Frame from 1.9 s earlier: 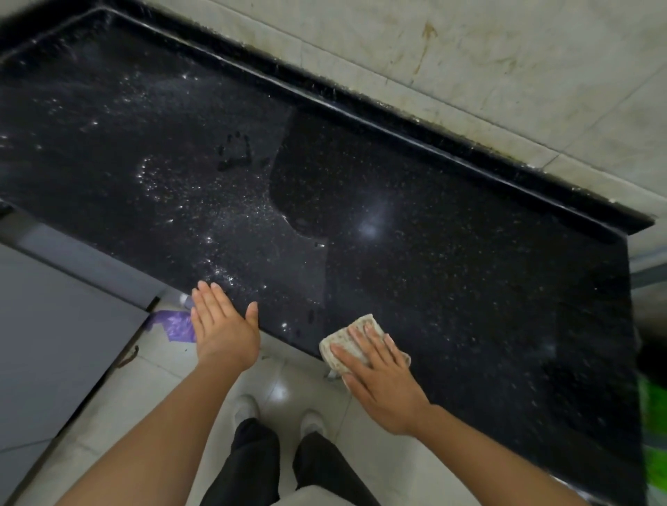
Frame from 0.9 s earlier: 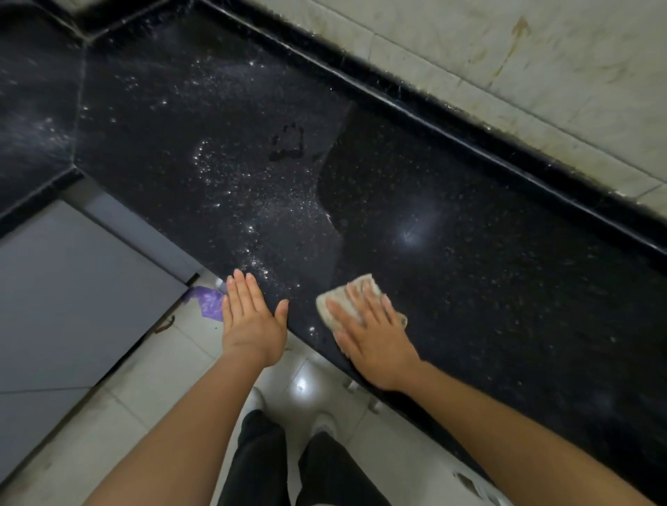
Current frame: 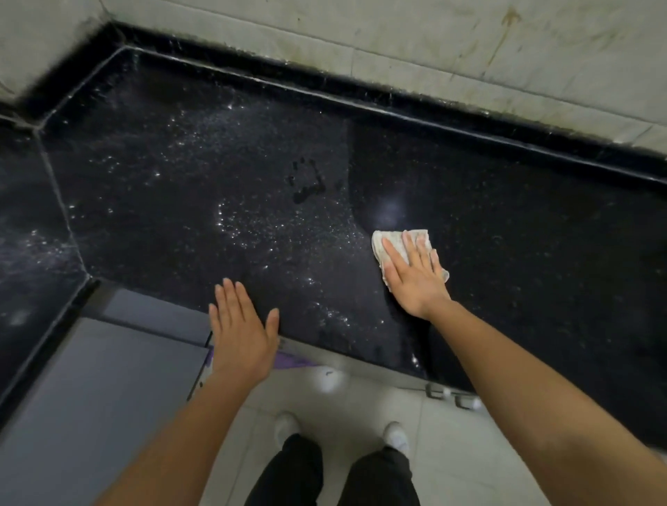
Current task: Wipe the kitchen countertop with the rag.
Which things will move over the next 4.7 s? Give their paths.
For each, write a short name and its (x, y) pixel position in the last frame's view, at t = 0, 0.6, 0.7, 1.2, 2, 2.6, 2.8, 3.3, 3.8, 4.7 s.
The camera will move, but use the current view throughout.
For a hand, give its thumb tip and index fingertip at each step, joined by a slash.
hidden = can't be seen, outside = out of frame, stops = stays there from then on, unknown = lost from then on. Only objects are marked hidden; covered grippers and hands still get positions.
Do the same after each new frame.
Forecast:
folded off-white rag: (405, 256) (376, 328) (339, 320) (365, 301) (341, 284) (357, 178) (341, 199) (317, 276) (283, 291) (340, 224)
left hand: (271, 307)/(231, 282) (271, 309)/(235, 280) (271, 310)/(235, 280) (272, 309)/(236, 279) (269, 300)/(236, 279) (261, 298)/(230, 276) (259, 298)/(228, 275) (248, 296)/(222, 269) (175, 282)/(139, 259) (164, 279)/(136, 257)
right hand: (388, 263)/(386, 237) (348, 325)/(366, 297) (312, 320)/(328, 290) (353, 314)/(345, 284) (327, 312)/(317, 281) (341, 187)/(339, 168) (321, 209)/(323, 186) (317, 296)/(295, 277) (254, 298)/(280, 267) (312, 222)/(332, 204)

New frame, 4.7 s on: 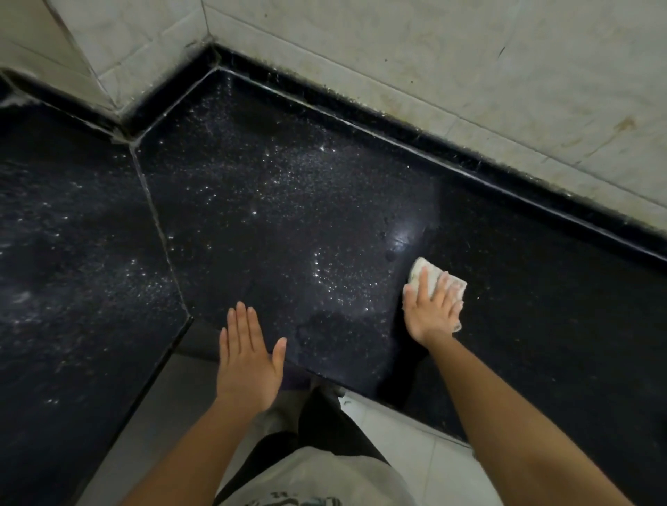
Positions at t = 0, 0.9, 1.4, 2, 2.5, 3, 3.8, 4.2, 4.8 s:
folded off-white rag: (435, 291) (431, 253) (314, 282) (375, 245) (470, 222) (368, 228) (359, 203) (456, 185) (356, 184)
left hand: (280, 339)/(244, 306) (282, 330)/(242, 316) (280, 329)/(245, 320) (309, 277)/(270, 253) (323, 257)/(282, 237) (325, 253)/(283, 236) stops
right hand: (408, 286)/(424, 268) (405, 253)/(418, 237) (309, 299)/(291, 280) (354, 249)/(359, 228) (454, 223)/(458, 206) (357, 243)/(345, 224) (351, 221)/(339, 201) (438, 180)/(447, 171) (351, 197)/(338, 184)

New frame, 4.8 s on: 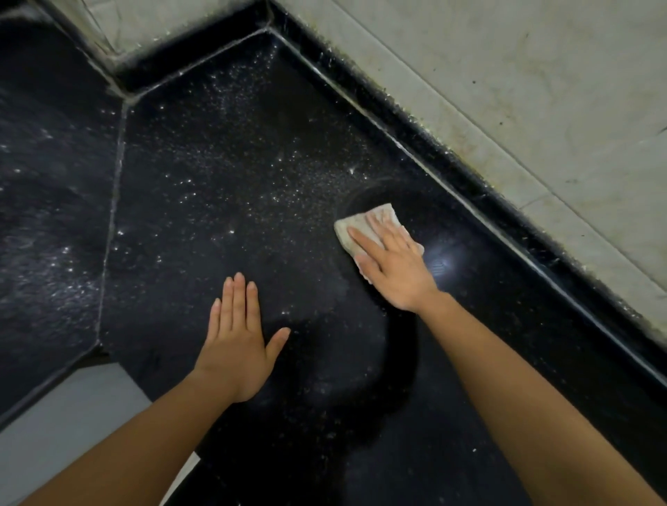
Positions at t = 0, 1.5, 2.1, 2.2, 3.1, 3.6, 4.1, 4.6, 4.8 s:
folded off-white rag: (373, 237) (315, 297) (289, 318) (255, 339) (170, 347) (325, 397) (142, 332) (168, 381) (164, 308)
left hand: (287, 322)/(247, 280) (253, 341)/(227, 293) (185, 355)/(147, 321) (184, 357)/(146, 322) (88, 395)/(57, 346) (83, 402)/(55, 347) (75, 406)/(55, 346) (92, 390)/(80, 370) (84, 366)/(73, 376)
right hand: (358, 253)/(351, 227) (308, 318)/(296, 285) (262, 341)/(268, 299) (236, 370)/(229, 329) (140, 379)/(144, 330) (298, 407)/(311, 369) (113, 357)/(116, 315) (137, 408)/(147, 360) (138, 327)/(138, 289)

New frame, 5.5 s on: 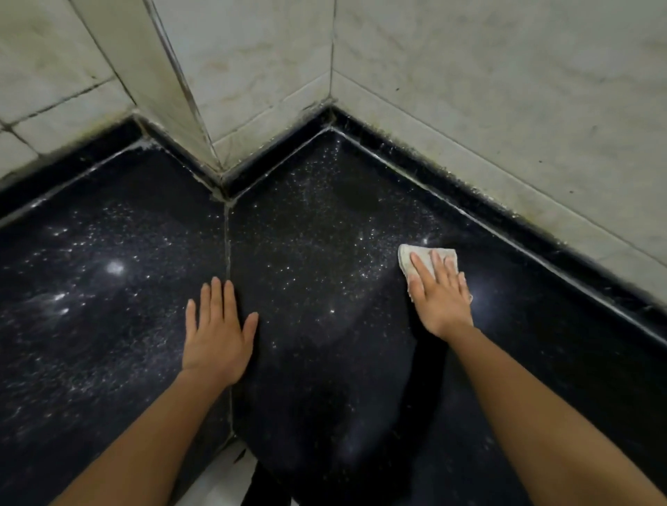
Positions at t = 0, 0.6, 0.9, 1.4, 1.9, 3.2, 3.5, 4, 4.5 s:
folded off-white rag: (430, 271) (389, 327) (453, 250) (376, 285) (396, 254) (312, 319) (386, 247) (303, 292) (427, 257)
left hand: (251, 309)/(221, 277) (247, 291)/(221, 261) (249, 289)/(221, 259) (249, 287)/(221, 258) (248, 288)/(220, 259) (250, 289)/(223, 260) (250, 288)/(221, 258) (249, 288)/(222, 258) (255, 240)/(225, 215)
right hand: (413, 276)/(414, 254) (378, 350)/(371, 320) (429, 246)/(440, 231) (362, 303)/(355, 276) (374, 257)/(384, 235) (300, 349)/(289, 319) (371, 256)/(375, 231) (287, 315)/(282, 287) (409, 254)/(421, 238)

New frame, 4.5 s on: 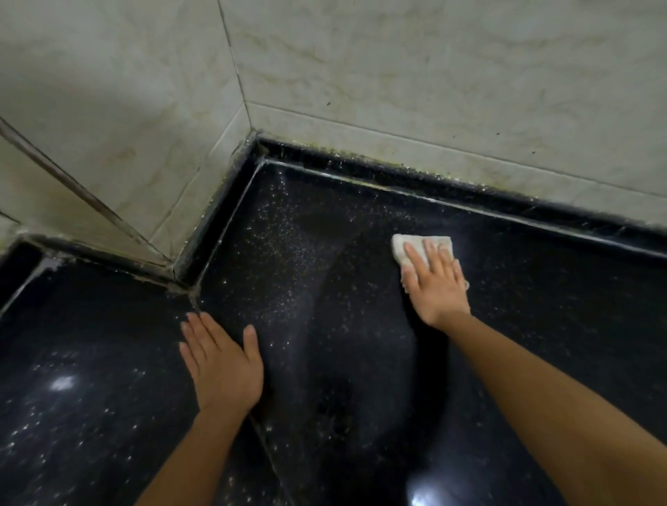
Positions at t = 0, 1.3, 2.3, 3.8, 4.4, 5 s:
folded off-white rag: (425, 261) (434, 219) (336, 193) (289, 184) (285, 220) (280, 271)
left hand: (247, 325)/(198, 311) (233, 295)/(182, 289) (230, 291)/(179, 286) stops
right hand: (408, 266)/(410, 243) (407, 215)/(425, 201) (314, 206)/(319, 184) (266, 186)/(278, 169) (273, 231)/(268, 209) (280, 297)/(259, 276)

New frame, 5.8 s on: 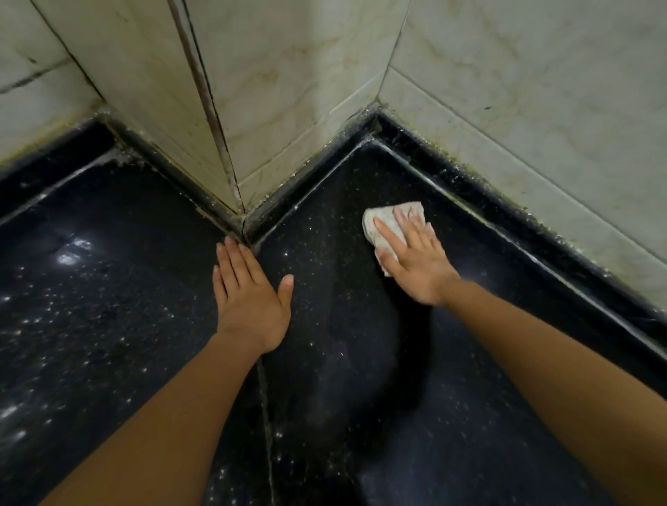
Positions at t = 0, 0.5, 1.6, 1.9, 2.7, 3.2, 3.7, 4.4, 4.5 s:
folded off-white rag: (397, 233) (414, 313) (364, 299) (345, 232) (357, 235) (334, 213) (307, 331) (290, 332) (289, 366)
left hand: (288, 271)/(237, 241) (290, 275)/(240, 245) (231, 292)/(205, 252) (246, 299)/(218, 257) (244, 297)/(218, 252) (243, 297)/(218, 253) (243, 297)/(217, 256) (242, 297)/(223, 256) (242, 297)/(223, 256)
right hand: (380, 247)/(376, 218) (408, 340)/(396, 299) (345, 315)/(346, 275) (323, 241)/(329, 209) (339, 246)/(342, 215) (306, 221)/(320, 192) (301, 372)/(278, 334) (277, 370)/(261, 327) (284, 409)/(261, 368)

